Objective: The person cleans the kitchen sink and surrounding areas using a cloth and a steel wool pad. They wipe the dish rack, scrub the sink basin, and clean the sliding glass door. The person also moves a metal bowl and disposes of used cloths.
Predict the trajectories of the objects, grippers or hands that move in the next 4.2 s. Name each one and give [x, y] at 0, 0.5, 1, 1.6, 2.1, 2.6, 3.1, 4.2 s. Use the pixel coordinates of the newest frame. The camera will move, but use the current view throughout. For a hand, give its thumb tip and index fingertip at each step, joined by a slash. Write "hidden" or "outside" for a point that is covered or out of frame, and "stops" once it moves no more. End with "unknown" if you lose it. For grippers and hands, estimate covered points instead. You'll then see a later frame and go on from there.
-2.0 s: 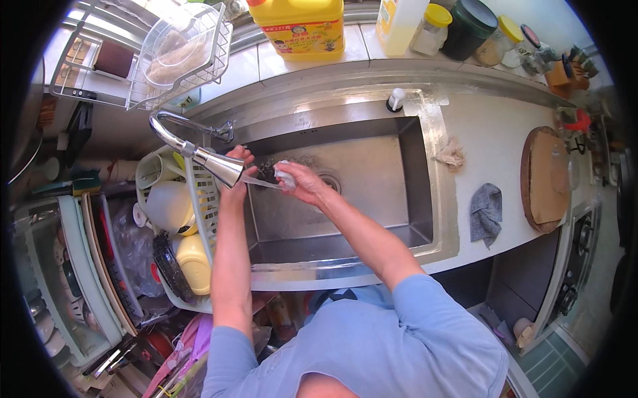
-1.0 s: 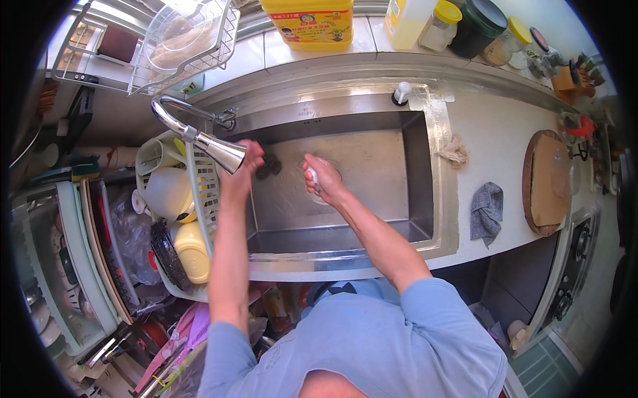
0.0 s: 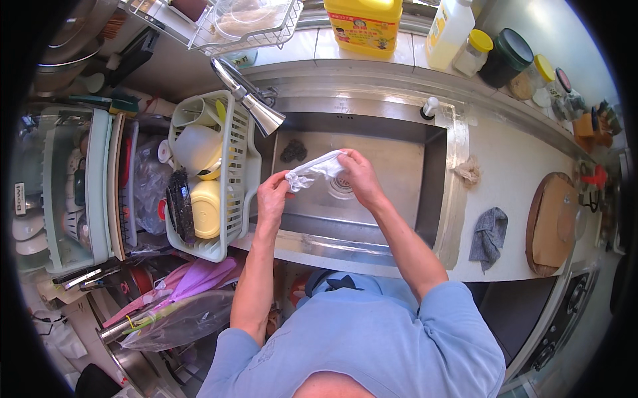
white cleaning cloth: [315, 169] [302, 185] [317, 180] [338, 178] [330, 168] [330, 184] [285, 230] [315, 239]
left hand: [289, 179]/[292, 172] [292, 181]/[293, 174] [294, 186]/[295, 182] [317, 191]/[315, 188] [302, 187]/[296, 188] [333, 199]/[331, 190] [278, 221]/[287, 224] [295, 295]/[305, 291]
right hand: [342, 155]/[334, 154] [350, 171]/[346, 162] [335, 175]/[334, 174] [352, 163]/[348, 162] [362, 176]/[353, 160] [339, 193]/[345, 192] [340, 183]/[346, 177] [295, 217]/[291, 209]

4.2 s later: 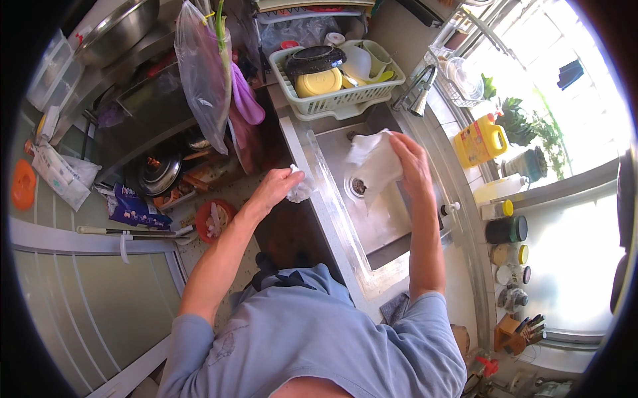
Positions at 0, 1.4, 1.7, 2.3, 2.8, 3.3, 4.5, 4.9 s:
white cleaning cloth: [375, 161] [397, 161] [387, 184] [394, 171] [390, 181] [404, 158] [380, 197] [366, 167]
left hand: [300, 172]/[302, 182] [378, 144]/[385, 139] [370, 161]/[375, 158] [389, 146]/[389, 143] [389, 160]/[391, 160] [400, 143]/[399, 138] [368, 178]/[367, 178] [369, 161]/[369, 165]
right hand: [396, 138]/[391, 136] [426, 173]/[425, 170] [408, 185]/[409, 181] [411, 189]/[411, 184] [402, 173]/[398, 170] [433, 171]/[432, 165] [402, 191]/[403, 188] [413, 184]/[407, 180]

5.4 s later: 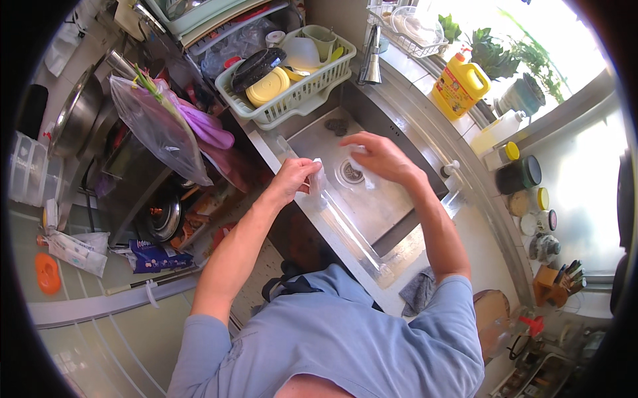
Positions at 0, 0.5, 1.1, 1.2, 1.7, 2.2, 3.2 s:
white cleaning cloth: [317, 181] [290, 179] [242, 204] [222, 218] [154, 299] [143, 341] outside
left hand: [317, 165]/[320, 173] [268, 161]/[281, 160] [228, 205]/[232, 198] [211, 219]/[214, 213] [125, 314]/[134, 287] [143, 353]/[134, 341] outside
right hand: [355, 159]/[341, 147] [319, 212]/[305, 206] [285, 215]/[275, 192] [257, 212]/[251, 180] [145, 285]/[147, 283] [142, 336]/[133, 323] outside

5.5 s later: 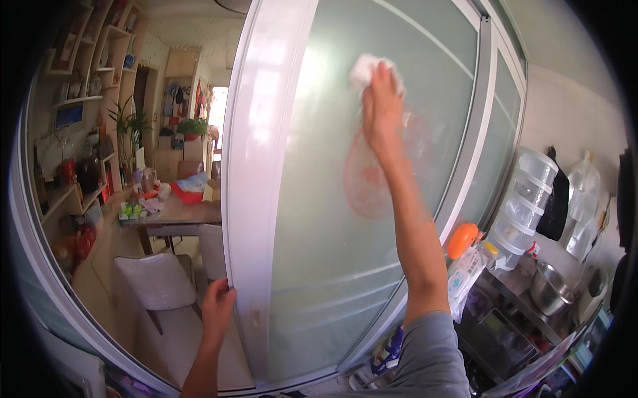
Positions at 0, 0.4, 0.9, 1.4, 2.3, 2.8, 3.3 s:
white cleaning cloth: [373, 75] [317, 159] [281, 87] [393, 12] [438, 111] [460, 84] [448, 136]
frosted glass sliding door with red emblem: [364, 189] [373, 163] [373, 160] [376, 168] [376, 162] [376, 165] [410, 167]
left hand: [235, 293]/[228, 280] [235, 293]/[227, 282] [240, 292]/[233, 280] [241, 294]/[231, 284] [225, 293]/[214, 283] [217, 296]/[212, 286] [220, 276]/[209, 259]
right hand: [362, 116]/[364, 96] [330, 145]/[328, 127] [293, 99]/[283, 78] [376, 18]/[376, 8] [424, 121]/[430, 106] [459, 96]/[458, 84] [451, 148]/[452, 133]

